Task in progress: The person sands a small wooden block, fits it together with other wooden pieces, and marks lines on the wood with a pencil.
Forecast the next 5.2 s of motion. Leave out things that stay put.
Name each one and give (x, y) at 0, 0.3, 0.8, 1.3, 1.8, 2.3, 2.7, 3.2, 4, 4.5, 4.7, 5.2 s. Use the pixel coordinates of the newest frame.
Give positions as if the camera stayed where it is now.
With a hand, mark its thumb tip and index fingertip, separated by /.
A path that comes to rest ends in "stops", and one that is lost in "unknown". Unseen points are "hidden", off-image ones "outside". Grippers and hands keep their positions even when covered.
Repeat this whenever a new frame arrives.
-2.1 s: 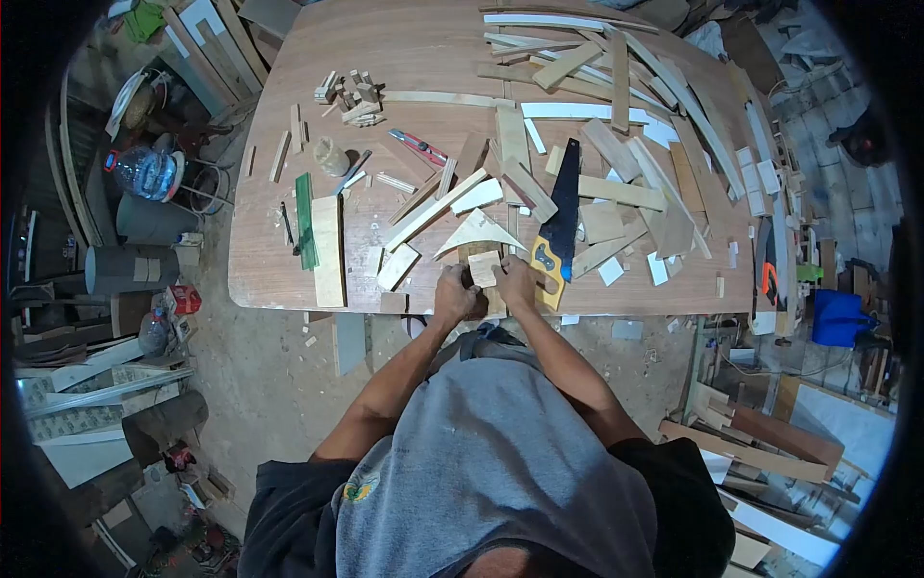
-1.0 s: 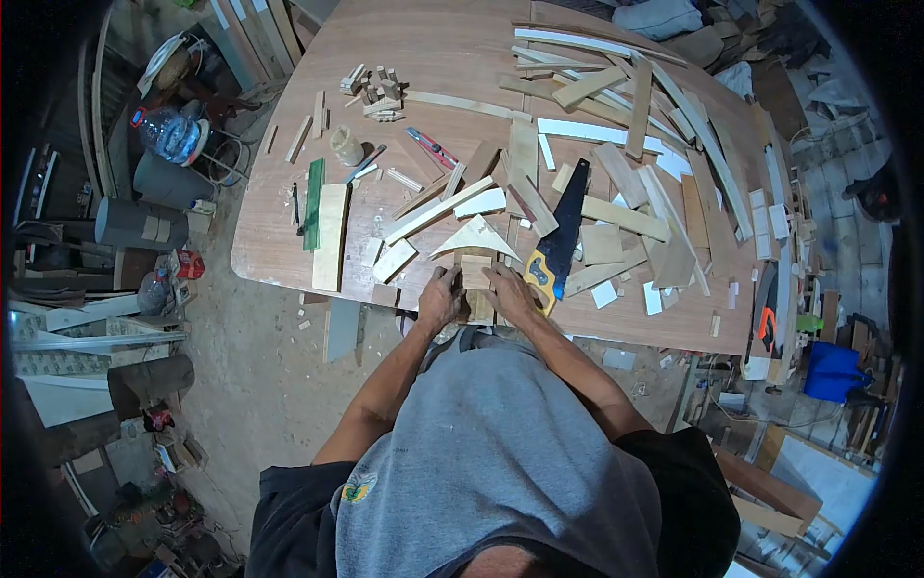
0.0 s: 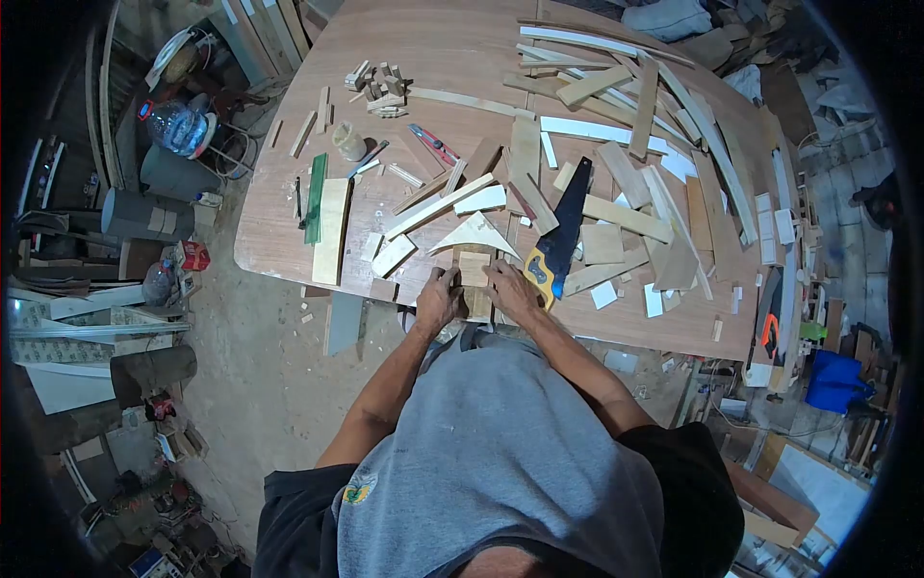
left hand: (459, 291)/(456, 268) (460, 291)/(455, 270) (455, 247)/(455, 221) (453, 243)/(454, 226) (454, 242)/(453, 225) (455, 243)/(454, 217) (418, 266)/(412, 250) (427, 310)/(423, 304) (426, 324)/(424, 318) (425, 313)/(420, 306) (423, 316)/(420, 310) (401, 338)/(396, 333)
right hand: (487, 290)/(485, 268) (487, 289)/(486, 267) (495, 248)/(497, 223) (497, 250)/(503, 226) (495, 248)/(501, 222) (494, 248)/(500, 216) (535, 263)/(544, 240) (577, 303)/(588, 292) (593, 301)/(621, 286) (573, 290)/(591, 274) (535, 285)/(542, 265) (506, 308)/(511, 304)

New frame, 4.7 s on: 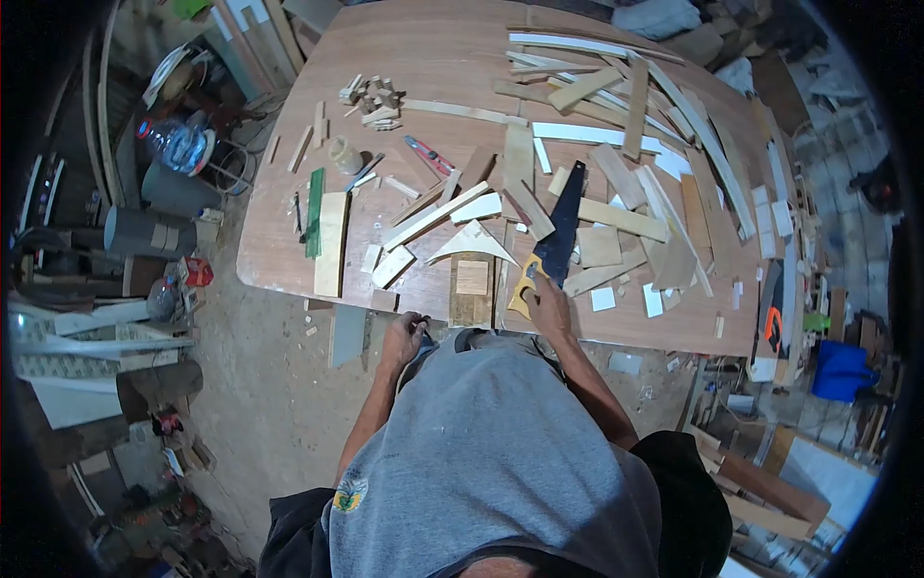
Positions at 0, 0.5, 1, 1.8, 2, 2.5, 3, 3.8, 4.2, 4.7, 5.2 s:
left hand: (424, 324)/(420, 319) (403, 347)/(398, 342) (442, 330)/(442, 324) (435, 323)/(434, 316) (434, 312)/(433, 307) (413, 316)/(411, 312) (395, 329)/(393, 324) (394, 305)/(392, 306) (393, 310)/(372, 294) (387, 300)/(369, 286) (361, 262)/(357, 262)
right hand: (532, 290)/(539, 271) (506, 314)/(510, 310) (488, 331)/(497, 320) (493, 308)/(504, 298) (504, 286)/(514, 276) (506, 269)/(513, 251) (493, 253)/(503, 235) (514, 258)/(525, 245) (468, 273)/(473, 263) (481, 299)/(487, 288) (480, 307)/(486, 297)

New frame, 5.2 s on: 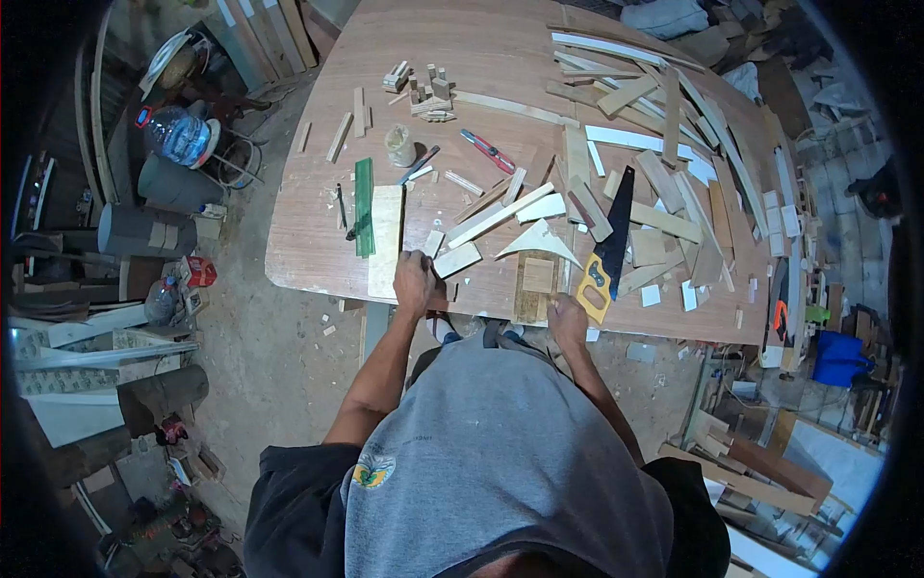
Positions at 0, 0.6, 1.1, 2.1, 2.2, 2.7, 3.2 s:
dark pencil: (341, 205) (341, 205) (341, 205) (332, 198) (325, 201) (549, 303) (561, 284)
left hand: (428, 261)/(423, 262) (483, 272)/(478, 263) (454, 294)/(446, 298) (330, 218)/(324, 220) (322, 218)/(318, 221) (519, 317)/(517, 306) (526, 321)/(536, 289)
right hand: (551, 306)/(556, 296) (571, 299)/(574, 291) (538, 221)/(539, 225) (518, 317)/(521, 318) (522, 319)/(525, 318) (535, 303)/(530, 319) (550, 280)/(550, 276)

